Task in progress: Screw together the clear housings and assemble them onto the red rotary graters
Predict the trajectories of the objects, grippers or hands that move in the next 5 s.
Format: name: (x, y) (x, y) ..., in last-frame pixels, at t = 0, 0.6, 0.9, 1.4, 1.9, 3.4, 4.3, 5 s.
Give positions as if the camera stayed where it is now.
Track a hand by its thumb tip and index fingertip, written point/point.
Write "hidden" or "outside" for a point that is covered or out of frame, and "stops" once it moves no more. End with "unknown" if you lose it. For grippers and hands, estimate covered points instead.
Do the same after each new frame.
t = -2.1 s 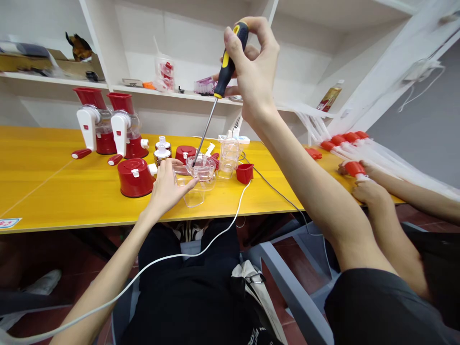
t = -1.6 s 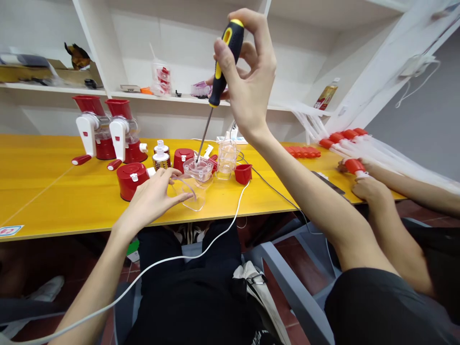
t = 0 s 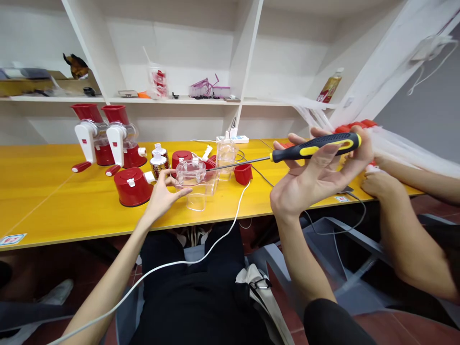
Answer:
black and yellow screwdriver: (282, 155) (245, 106) (231, 100) (211, 96) (200, 93) (206, 94) (200, 94) (204, 95)
right hand: (330, 142)/(356, 132) (271, 58)/(288, 43) (239, 51)/(254, 27) (209, 40)/(205, 22) (183, 46)/(187, 22) (200, 14)/(201, 22) (195, 3)/(191, 17) (201, 4)/(197, 18)

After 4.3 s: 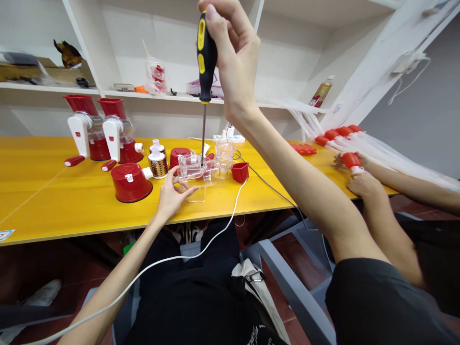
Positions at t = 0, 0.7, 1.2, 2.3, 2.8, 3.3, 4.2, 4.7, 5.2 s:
right hand: (207, 3)/(202, 16) (212, 4)/(207, 18) (212, 3)/(207, 23) outside/(192, 12) (204, 5)/(201, 18) (192, 4)/(197, 19) (211, 3)/(206, 17) (207, 5)/(204, 19) (206, 13)/(201, 18)

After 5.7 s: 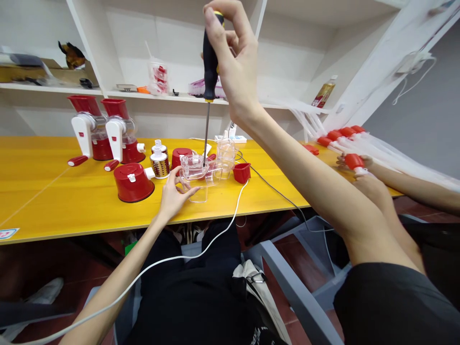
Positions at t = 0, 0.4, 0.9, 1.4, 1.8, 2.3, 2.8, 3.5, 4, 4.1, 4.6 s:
black and yellow screwdriver: (210, 91) (215, 93) (219, 94) (220, 96) (213, 91) (209, 91) (210, 94) (217, 103) (221, 98) (223, 97) (239, 102)
left hand: (200, 186)/(184, 168) (200, 186)/(184, 168) (200, 186)/(184, 168) (200, 186)/(183, 168) (198, 187)/(183, 167) (186, 179)/(174, 162) (195, 185)/(183, 168) (196, 185)/(183, 168) (196, 185)/(183, 168) (196, 185)/(183, 168) (191, 182)/(178, 163)
right hand: (209, 13)/(209, 19) (230, 18)/(217, 16) (237, 32)/(225, 22) (234, 40)/(230, 28) (209, 33)/(215, 19) (202, 31)/(212, 20) (213, 33)/(204, 20) (222, 62)/(226, 45) (229, 55)/(236, 41) (229, 54)/(236, 39) (261, 63)/(279, 47)

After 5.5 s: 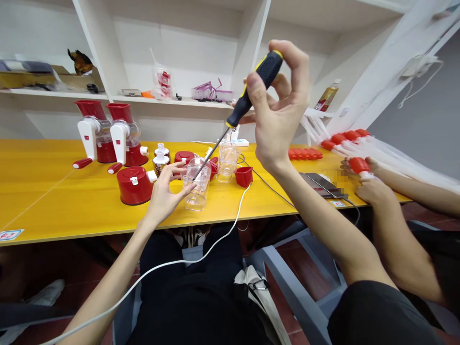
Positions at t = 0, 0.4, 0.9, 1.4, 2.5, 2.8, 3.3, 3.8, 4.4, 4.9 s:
black and yellow screwdriver: (237, 114) (232, 129) (235, 126) (241, 108) (188, 101) (186, 99) (191, 99) (194, 98) (194, 102) (194, 98)
right hand: (252, 79)/(270, 53) (252, 88)/(263, 82) (256, 86)/(267, 74) (269, 58)/(282, 43) (182, 54)/(195, 9) (175, 43)/(181, 16) (188, 48)/(183, 21) (182, 50)/(189, 17) (200, 55)/(193, 19) (199, 35)/(196, 13)

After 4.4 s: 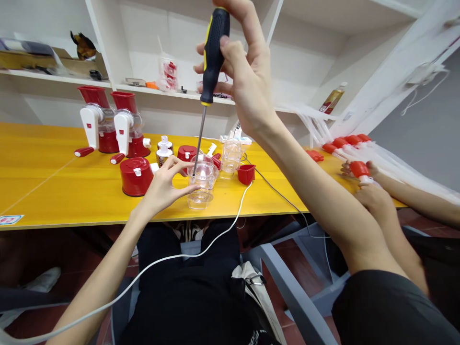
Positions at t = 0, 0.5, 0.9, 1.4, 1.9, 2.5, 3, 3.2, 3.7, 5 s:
black and yellow screwdriver: (208, 92) (210, 87) (213, 91) (217, 97) (222, 89) (277, 126) (300, 150) (312, 141) (268, 120) (265, 117)
clear plastic grater housing: (202, 182) (203, 182) (203, 182) (202, 182) (201, 181) (200, 179) (209, 177) (213, 179) (207, 180) (203, 181)
left hand: (200, 186)/(196, 166) (200, 186)/(196, 167) (200, 186)/(196, 166) (200, 185)/(196, 166) (200, 184)/(193, 167) (205, 185)/(200, 159) (217, 182)/(216, 161) (227, 184)/(222, 163) (209, 176)/(216, 160) (212, 174)/(210, 161)
right hand: (220, 42)/(216, 2) (223, 19)/outside (234, 18)/(224, 1) (224, 36)/(229, 24) (237, 17)/(245, 2) (329, 104)/(342, 91) (348, 143)/(369, 132) (352, 121)/(375, 108) (301, 86)/(307, 77) (303, 76)/(310, 69)

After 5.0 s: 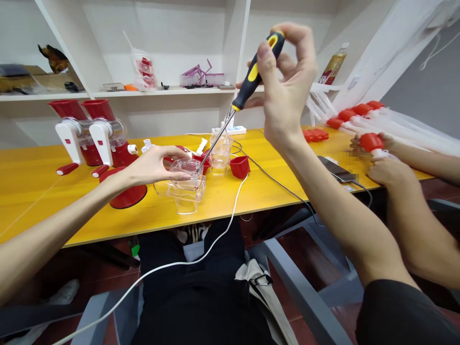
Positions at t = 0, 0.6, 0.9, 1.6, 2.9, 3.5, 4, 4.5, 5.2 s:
black and yellow screwdriver: (238, 103) (223, 79) (202, 83) (201, 85) (194, 84) (209, 85) (213, 79) (204, 84) (220, 75)
right hand: (270, 39)/(281, 28) outside outside (196, 0)/outside outside outside outside outside outside

